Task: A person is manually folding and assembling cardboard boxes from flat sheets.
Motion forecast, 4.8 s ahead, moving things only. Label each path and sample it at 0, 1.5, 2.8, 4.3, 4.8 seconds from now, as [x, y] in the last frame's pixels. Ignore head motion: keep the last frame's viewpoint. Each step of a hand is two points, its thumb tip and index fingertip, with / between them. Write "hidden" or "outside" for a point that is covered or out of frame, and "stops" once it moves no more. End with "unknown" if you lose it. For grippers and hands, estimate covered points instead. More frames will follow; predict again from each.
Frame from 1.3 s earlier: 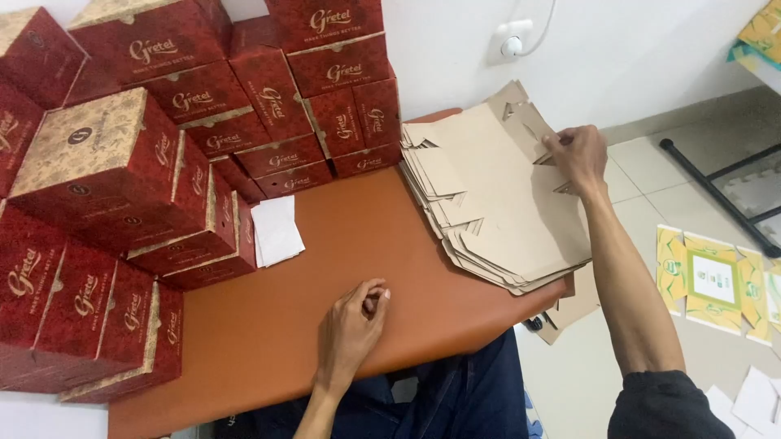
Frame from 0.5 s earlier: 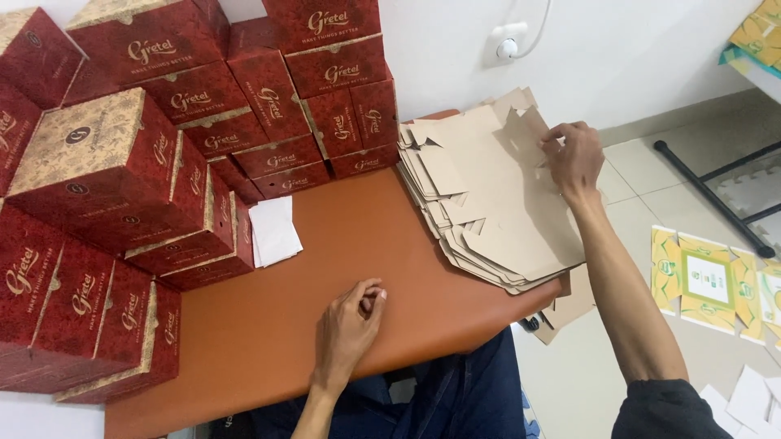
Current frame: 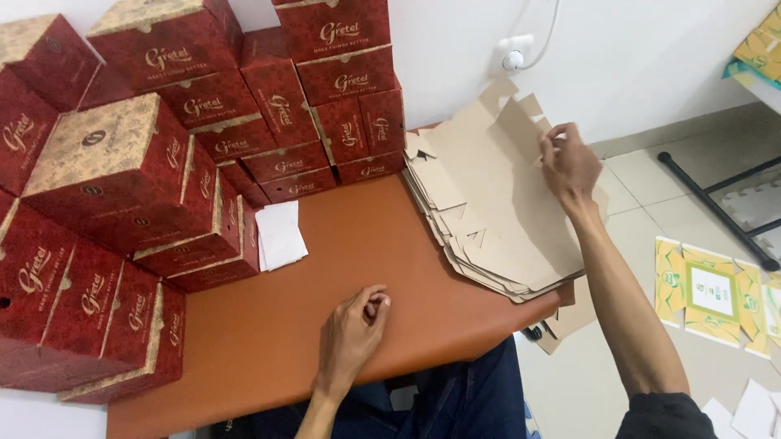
flat die-cut cardboard box blank: [506, 190] [359, 193] [348, 284] stops
left hand: [386, 304]/[384, 293] [298, 242]/[282, 224] [301, 354]/[274, 334] [353, 371]/[337, 338] [322, 380]/[317, 357]
right hand: [544, 138]/[551, 134] [446, 167]/[460, 153] [424, 347]/[439, 302] [386, 358]/[385, 324] [429, 344]/[419, 335]

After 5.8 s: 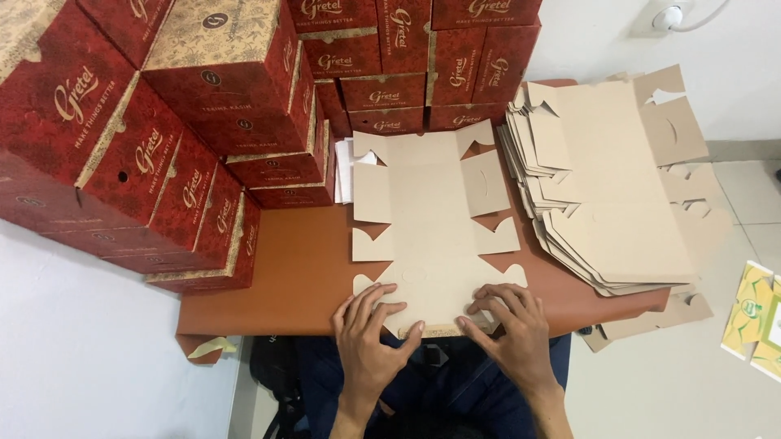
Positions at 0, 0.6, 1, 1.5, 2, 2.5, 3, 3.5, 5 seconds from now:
flat die-cut cardboard box blank: [432, 237] [429, 236] [422, 234] [421, 235] [430, 236] [434, 242] [432, 236] [431, 236] [438, 259]
left hand: [422, 325]/[406, 312] [419, 331]/[404, 310] [417, 331]/[403, 309] [383, 274]/[351, 243] [434, 282]/[409, 249] [415, 270]/[417, 221] [387, 264]/[385, 250] [413, 337]/[407, 276] [390, 250]/[373, 216]
right hand: [457, 323]/[472, 313] [470, 270]/[496, 237] [449, 272]/[453, 233] [446, 273]/[445, 247] [447, 276]/[446, 248] [455, 276]/[440, 248] [483, 272]/[493, 241] [490, 315]/[476, 274] [494, 228]/[507, 203]

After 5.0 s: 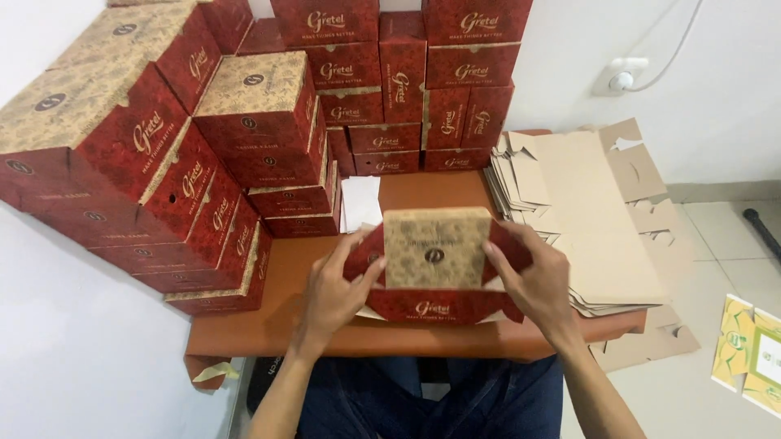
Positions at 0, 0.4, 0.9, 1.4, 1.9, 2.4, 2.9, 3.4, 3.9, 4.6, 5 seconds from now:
flat die-cut cardboard box blank: [434, 274] [426, 251] [425, 253] [423, 253] [423, 254] [426, 254] [426, 254] [431, 257] [426, 254] stops
left hand: [392, 265]/[377, 235] [386, 228]/[376, 203] [412, 247]/[389, 217] [422, 261]/[401, 225] [429, 273]/[409, 228] [403, 251]/[379, 217] [400, 250]/[377, 205] [393, 239]/[385, 229] [396, 279]/[402, 276] [448, 304]/[435, 263] [452, 303]/[435, 259]
right hand: [484, 247]/[494, 225] [461, 208]/[466, 181] [426, 250]/[435, 214] [425, 255]/[433, 215] [419, 260]/[434, 215] [442, 251]/[449, 209] [458, 229]/[464, 200] [495, 211]/[494, 247] [462, 263]/[446, 269] [453, 299]/[437, 284] [427, 236]/[415, 219]

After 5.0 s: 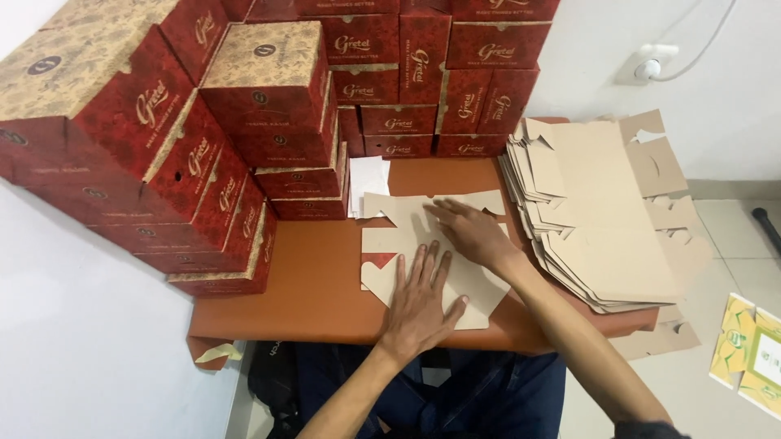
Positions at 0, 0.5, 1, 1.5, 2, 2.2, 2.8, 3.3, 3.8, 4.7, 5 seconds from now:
flat die-cut cardboard box blank: [436, 249] [433, 248] [438, 277] [437, 253] [435, 252] [439, 250] [439, 238] [438, 235] [440, 234] [436, 221] [437, 222]
left hand: [466, 299]/[449, 253] [466, 301]/[449, 257] [434, 345]/[439, 286] [431, 294]/[414, 246] [391, 287]/[421, 242] [387, 281]/[425, 240] [395, 288]/[388, 257] [404, 296]/[396, 265] [404, 290]/[399, 262] [402, 293]/[388, 264] [403, 297]/[394, 270]
right hand: [440, 228]/[428, 210] [418, 225]/[410, 201] [437, 220]/[438, 216] [501, 262]/[509, 245] [512, 316]/[528, 309] [511, 310]/[532, 280] [503, 317]/[522, 296] [508, 311]/[518, 295] [507, 313]/[517, 300] [507, 304]/[523, 282] [477, 308]/[484, 276]

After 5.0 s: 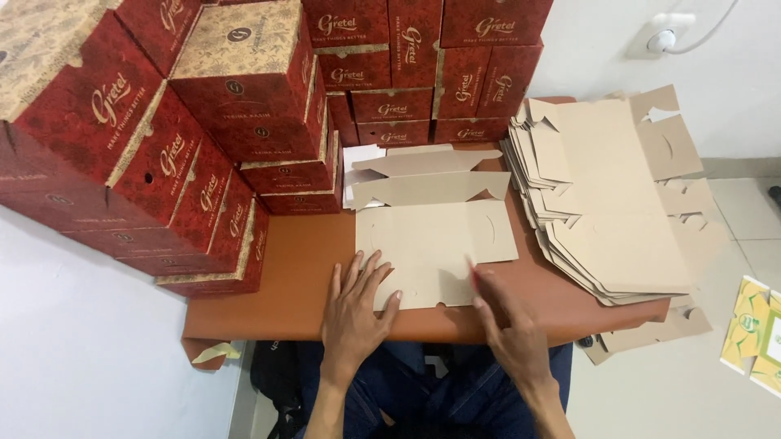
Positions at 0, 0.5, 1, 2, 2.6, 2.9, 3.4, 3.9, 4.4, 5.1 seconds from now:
left hand: [398, 295]/[389, 267] [390, 287]/[372, 259] [414, 319]/[384, 274] [384, 313]/[383, 269] [432, 336]/[416, 280] [425, 327]/[420, 293] [439, 266]/[426, 228] [440, 271]/[424, 234] [431, 316]/[431, 310] [437, 314]/[423, 283]
right hand: [475, 304]/[482, 272] [456, 306]/[460, 290] [455, 308]/[458, 293] [515, 305]/[513, 277] [448, 333]/[462, 264] [459, 329]/[465, 279] [442, 255]/[442, 228] [437, 257]/[440, 224] [458, 320]/[455, 305] [484, 262]/[500, 231]

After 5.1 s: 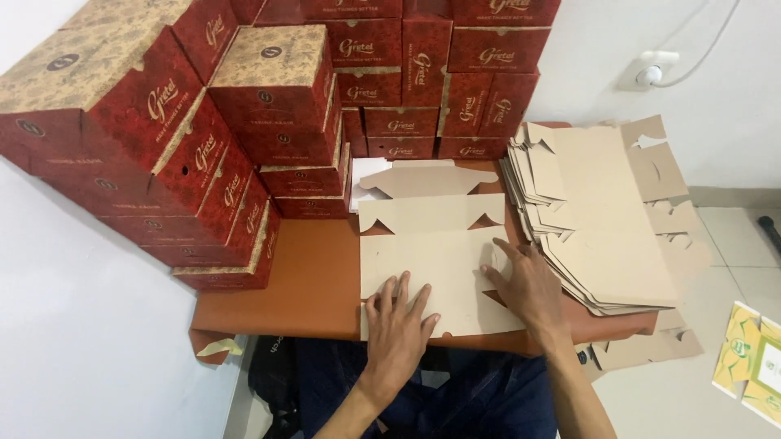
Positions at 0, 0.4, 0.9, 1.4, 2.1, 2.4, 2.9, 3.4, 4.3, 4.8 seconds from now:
left hand: [438, 316]/[425, 287] [438, 316]/[426, 286] [440, 316]/[425, 285] [438, 313]/[425, 283] [389, 236]/[386, 232] [384, 244]/[390, 240] [444, 293]/[418, 256] [399, 281]/[388, 257] [397, 284]/[385, 253] [390, 292]/[383, 271]
right hand: [483, 269]/[498, 239] [465, 250]/[495, 212] [470, 234]/[510, 196] [444, 261]/[445, 234] [441, 271]/[441, 245] [440, 272]/[440, 246] [443, 273]/[445, 243] [438, 272]/[445, 244] [485, 197]/[497, 177] [508, 185]/[504, 191]

